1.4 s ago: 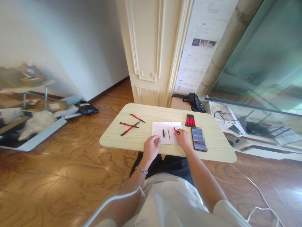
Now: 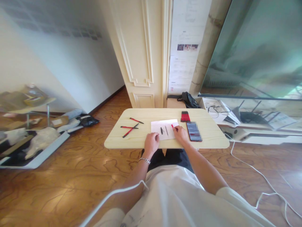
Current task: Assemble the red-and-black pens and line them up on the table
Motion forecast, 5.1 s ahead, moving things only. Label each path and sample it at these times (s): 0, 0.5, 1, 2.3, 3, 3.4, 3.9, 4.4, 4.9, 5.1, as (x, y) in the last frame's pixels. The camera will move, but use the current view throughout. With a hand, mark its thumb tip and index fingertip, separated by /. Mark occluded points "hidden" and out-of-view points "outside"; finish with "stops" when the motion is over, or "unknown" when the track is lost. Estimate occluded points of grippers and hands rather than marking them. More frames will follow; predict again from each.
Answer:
red pen barrel: (173, 127) (173, 128) (174, 125) (160, 132) (160, 132) (161, 132) (162, 134) (162, 134) (159, 132) (159, 132)
left hand: (158, 137)/(160, 135) (158, 137)/(160, 136) (158, 136)/(160, 135) (163, 132)/(164, 130) (163, 133)/(164, 130) (164, 133)/(165, 130) (165, 134)/(167, 131) (166, 134)/(168, 133) (162, 132)/(164, 130) (162, 132)/(164, 130)
right hand: (174, 128)/(174, 129) (172, 128)/(175, 130) (174, 127)/(175, 130) (170, 130)/(169, 130) (172, 131)/(170, 130) (169, 128)/(168, 128) (167, 129)/(164, 130) (166, 130)/(163, 131) (168, 128)/(168, 129) (165, 130)/(168, 130)

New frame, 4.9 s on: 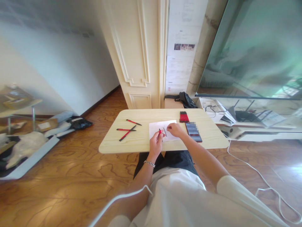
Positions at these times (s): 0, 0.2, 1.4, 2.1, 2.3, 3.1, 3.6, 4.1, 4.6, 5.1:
thin pen ink refill: (165, 132) (164, 131) (167, 121) (164, 127) (164, 127) (164, 127) (159, 126) (158, 126) (161, 126) (162, 126)
right hand: (168, 129)/(167, 130) (164, 131)/(167, 131) (167, 120)/(167, 120) (163, 129)/(162, 131) (164, 129)/(163, 130) (164, 129)/(164, 131) (165, 126)/(164, 127) (162, 132)/(163, 132) (166, 125)/(164, 125) (165, 121)/(164, 121)

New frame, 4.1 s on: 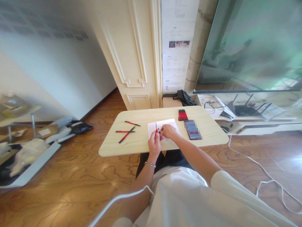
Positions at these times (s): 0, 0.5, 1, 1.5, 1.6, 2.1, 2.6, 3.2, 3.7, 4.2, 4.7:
black pen grip tip: (158, 130) (158, 130) (158, 130) (158, 130) (158, 130) (158, 130) (161, 125) (165, 118) stops
right hand: (161, 132)/(162, 132) (165, 125)/(163, 124) (162, 120)/(162, 120) (162, 121)/(162, 121) (163, 121)/(162, 121) (161, 128)/(160, 129) (159, 132)/(161, 132) (167, 115)/(166, 114) (164, 116)/(165, 115) stops

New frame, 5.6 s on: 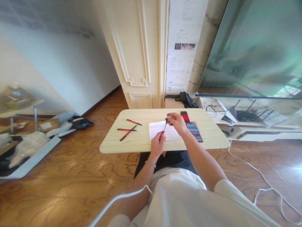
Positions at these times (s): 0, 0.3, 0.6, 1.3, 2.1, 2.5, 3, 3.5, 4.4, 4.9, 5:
red pen barrel: (162, 134) (162, 134) (162, 134) (162, 134) (162, 134) (162, 134) (163, 136) (168, 139) (170, 145) stops
black pen grip tip: (167, 120) (167, 120) (167, 121) (167, 120) (167, 120) (165, 123) (166, 129) (171, 132) stops
left hand: (164, 135)/(165, 133) (164, 135)/(165, 133) (164, 135)/(165, 133) (164, 135)/(165, 133) (164, 135)/(166, 133) (164, 135)/(165, 133) (166, 135)/(168, 135) (172, 140)/(170, 140) (173, 141)/(174, 141) stops
right hand: (168, 117)/(168, 116) (168, 117)/(168, 116) (168, 117)/(168, 116) (168, 118)/(169, 117) (168, 117)/(169, 116) (165, 121)/(166, 121) (167, 126)/(167, 126) (169, 132)/(171, 134) (171, 131)/(168, 132) (169, 133)/(170, 133) (171, 131)/(169, 132)

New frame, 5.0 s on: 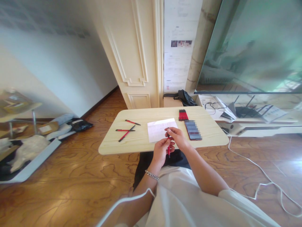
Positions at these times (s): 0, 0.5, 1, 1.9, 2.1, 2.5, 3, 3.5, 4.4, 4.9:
red pen barrel: (169, 145) (169, 145) (167, 144) (180, 129) (180, 130) (181, 130) (184, 128) (179, 129) (180, 130) (182, 130)
black pen grip tip: (168, 132) (168, 132) (164, 132) (174, 139) (174, 141) (176, 140) (178, 137) (169, 128) (172, 131) (173, 130)
left hand: (170, 140)/(172, 141) (170, 141)/(172, 141) (168, 139)/(168, 139) (160, 138)/(160, 136) (162, 139)/(163, 138) (161, 139)/(163, 139) (162, 140)/(163, 139) (164, 140)/(166, 138) stops
right hand: (168, 131)/(166, 131) (168, 132)/(168, 134) (168, 132)/(166, 133) (186, 120)/(180, 126) (186, 122)/(181, 128) (184, 122)/(182, 127) (187, 118)/(183, 124) (178, 125)/(176, 128) (174, 132)/(173, 133) (174, 129)/(175, 131)

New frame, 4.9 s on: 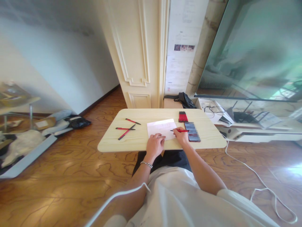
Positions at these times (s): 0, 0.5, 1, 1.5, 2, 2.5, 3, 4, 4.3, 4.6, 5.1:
red pen barrel: (182, 131) (184, 124) (184, 125) (170, 130) (167, 133) (172, 133) (191, 113) (187, 118) stops
black pen grip tip: (173, 131) (179, 133) (180, 133) (160, 133) (159, 126) (166, 125) (190, 108) (186, 112) stops
left hand: (164, 139)/(166, 138) (163, 140)/(166, 138) (163, 140)/(166, 139) (167, 134)/(167, 131) (165, 130)/(164, 133) (171, 129)/(170, 130) (161, 132)/(160, 132) (160, 133)/(159, 133) (159, 133)/(159, 133) (155, 133)/(155, 131) (123, 131)/(126, 129)
right hand: (174, 130)/(175, 132) (185, 117)/(181, 122) (190, 116)/(184, 119) (176, 125)/(176, 127) (170, 137)/(169, 134) (172, 137)/(170, 136) (191, 115)/(192, 116) (188, 118)/(189, 118) (188, 116)/(189, 117) (176, 121)/(175, 122) (168, 133)/(167, 134)

